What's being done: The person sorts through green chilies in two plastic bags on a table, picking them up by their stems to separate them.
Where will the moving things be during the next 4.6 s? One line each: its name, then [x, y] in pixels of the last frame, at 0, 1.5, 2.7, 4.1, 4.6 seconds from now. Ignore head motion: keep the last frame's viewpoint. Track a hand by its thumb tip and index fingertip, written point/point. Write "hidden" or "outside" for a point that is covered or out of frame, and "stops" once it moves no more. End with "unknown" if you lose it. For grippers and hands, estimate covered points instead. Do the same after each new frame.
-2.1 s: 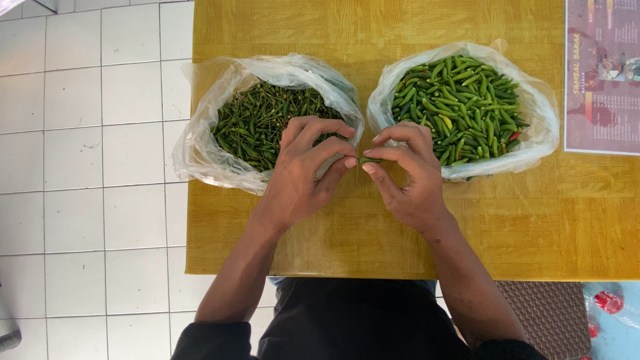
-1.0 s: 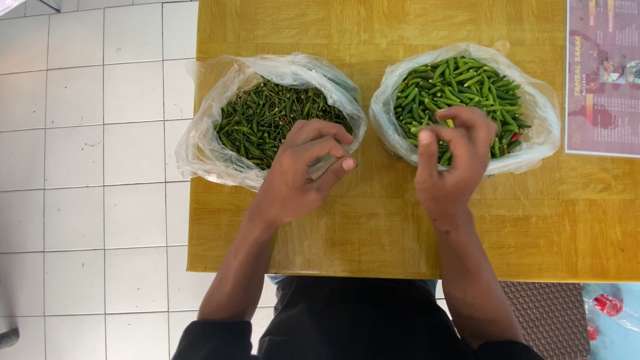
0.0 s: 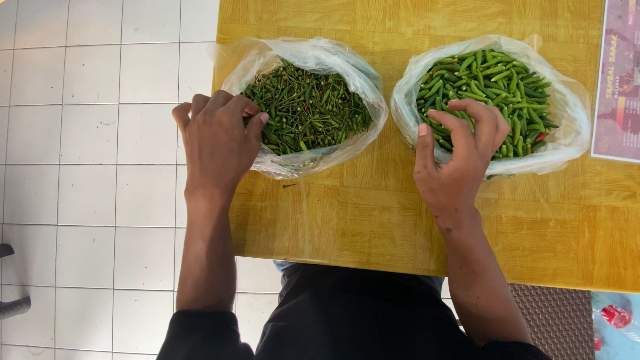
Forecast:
small green chili: hidden [386, 149] [411, 139] hidden hidden
left hand: [262, 115]/[255, 113] [373, 150]/[373, 141] [365, 150]/[364, 145] [313, 109]/[304, 107] [306, 102]/[304, 102]
right hand: [424, 125]/[432, 121] [382, 155]/[390, 145] [411, 141]/[412, 139] [434, 131]/[444, 123] [427, 136]/[437, 124]

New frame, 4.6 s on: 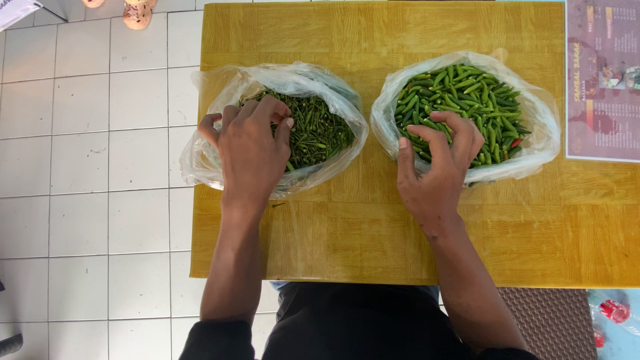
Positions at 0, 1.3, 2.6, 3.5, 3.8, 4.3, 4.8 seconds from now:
plastic bag of dark green chilies and stems: [290, 131] [290, 131] [290, 131] [259, 142] [274, 142] [264, 149] [278, 160]
left hand: [285, 119]/[283, 118] [359, 153]/[360, 146] [277, 201]/[243, 156] [252, 163]/[244, 172] [276, 200]/[252, 174] [250, 156]/[235, 171] [268, 209]/[264, 190]
right hand: [404, 143]/[411, 132] [368, 164]/[374, 155] [356, 170]/[351, 146] [323, 181]/[323, 147] [321, 169]/[319, 162] [327, 164]/[326, 152] [329, 209]/[322, 186]

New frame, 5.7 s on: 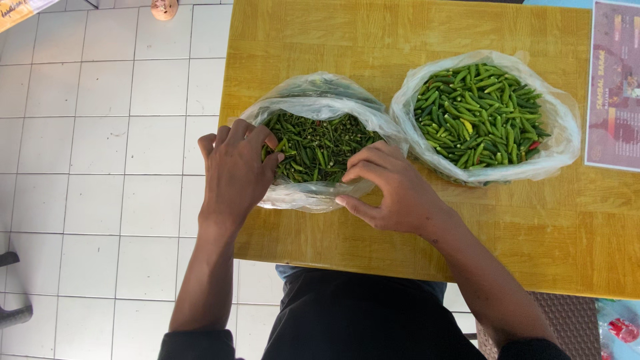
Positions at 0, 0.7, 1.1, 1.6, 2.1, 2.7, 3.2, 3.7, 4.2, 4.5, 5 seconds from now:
plastic bag of dark green chilies and stems: [316, 144] [317, 138] [317, 138] [317, 138] [317, 138] [317, 138] [314, 137] [320, 129] [316, 137] stops
plump green chili: hidden [388, 138] [390, 143] [389, 157] [394, 175] hidden hidden hidden hidden hidden hidden
long light green chili: hidden hidden hidden hidden hidden hidden hidden hidden hidden [376, 135] [385, 156]
left hand: [281, 155]/[271, 142] [377, 145]/[376, 133] [374, 145]/[371, 137] [370, 158]/[371, 150] [382, 177]/[384, 180] [304, 149]/[302, 141] [316, 51]/[316, 42] [286, 127]/[280, 124] [282, 132]/[276, 125] [358, 141]/[355, 129] [370, 153]/[366, 144]
right hand: [339, 201]/[349, 184] [384, 145]/[389, 130] [387, 148]/[391, 137] [390, 161]/[387, 155] [406, 168]/[393, 174] [452, 121]/[461, 108] [379, 151]/[389, 137] [384, 144]/[396, 132] [386, 146]/[396, 136] [379, 155]/[395, 138] [382, 158]/[385, 147]

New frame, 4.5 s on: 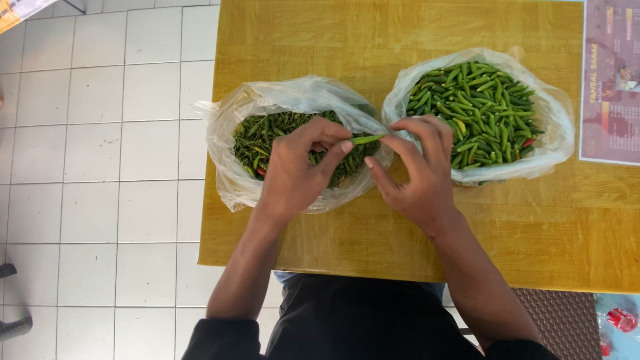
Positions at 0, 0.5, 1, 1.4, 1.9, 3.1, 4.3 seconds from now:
plastic bag of dark green chilies and stems: [295, 143] [295, 143] [295, 143] [295, 143] [295, 143] [324, 112] [307, 118]
long light green chili: [366, 139] [375, 159] [377, 158] [376, 178] hidden hidden hidden
left hand: [348, 145]/[345, 134] [361, 157]/[356, 149] [355, 156]/[354, 150] [365, 173]/[365, 175] [322, 158]/[317, 139] [288, 91]/[240, 56] [266, 83]/[249, 42]
right hand: [370, 158]/[385, 141] [373, 161]/[375, 150] [367, 163]/[376, 151] [383, 180]/[378, 176] [420, 122]/[443, 98] [383, 58]/[392, 33] [333, 103]/[328, 61]

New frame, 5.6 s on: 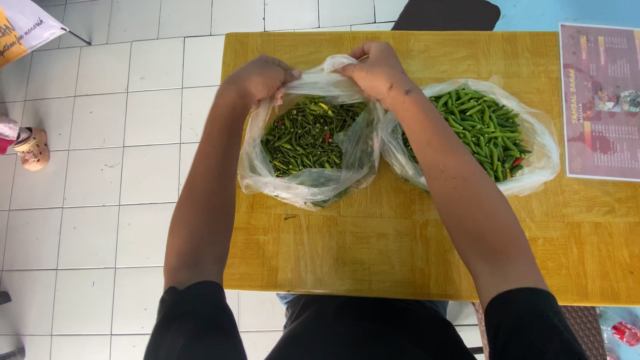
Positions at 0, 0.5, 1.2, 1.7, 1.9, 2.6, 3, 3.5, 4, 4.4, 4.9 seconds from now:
plastic bag of dark green chilies and stems: [310, 134] [313, 126] [310, 144] [305, 151] [315, 143] [290, 156] [290, 159] [286, 161] stops
left hand: [300, 73]/[300, 85] [304, 194]/[306, 144] [295, 200]/[260, 189] [273, 179]/[221, 188] [298, 192]/[275, 207] [216, 145]/[233, 141] [234, 137]/[237, 151] [218, 157]/[214, 154] [282, 207]/[275, 212] [273, 199]/[267, 216] [237, 175]/[208, 165]
right hand: [334, 66]/[344, 57] [354, 174]/[321, 139] [345, 187]/[361, 164] [302, 124]/[308, 53] [321, 85]/[326, 67] [335, 100]/[343, 102] [325, 103]/[323, 122] [341, 123]/[343, 116] [345, 174]/[333, 162] [333, 171]/[344, 170] [335, 155]/[356, 135]

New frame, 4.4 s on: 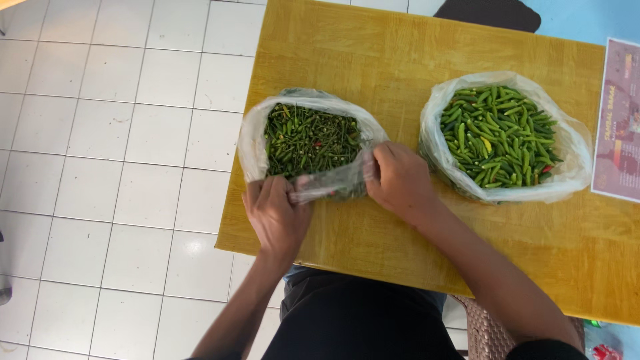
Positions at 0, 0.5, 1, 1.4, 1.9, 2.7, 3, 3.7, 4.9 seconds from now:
plastic bag of dark green chilies and stems: [312, 143] [318, 145] [319, 137] [331, 116] [340, 122] [349, 117] [359, 113] [354, 108] [354, 108]
left hand: [298, 180]/[291, 197] [269, 150]/[239, 136] [273, 108]/[272, 109] [282, 144]/[257, 139] [310, 184]/[283, 152] [317, 127]/[325, 122] [324, 135]/[331, 119] [359, 117]/[360, 111] [398, 133]/[396, 126]
right hand: [366, 160]/[377, 161] [373, 143]/[397, 127] [370, 128]/[369, 99] [375, 87]/[378, 66] [391, 146]/[397, 126] [394, 155]/[388, 136] [406, 152]/[404, 140] [415, 178]/[413, 171] [408, 141]/[415, 130]

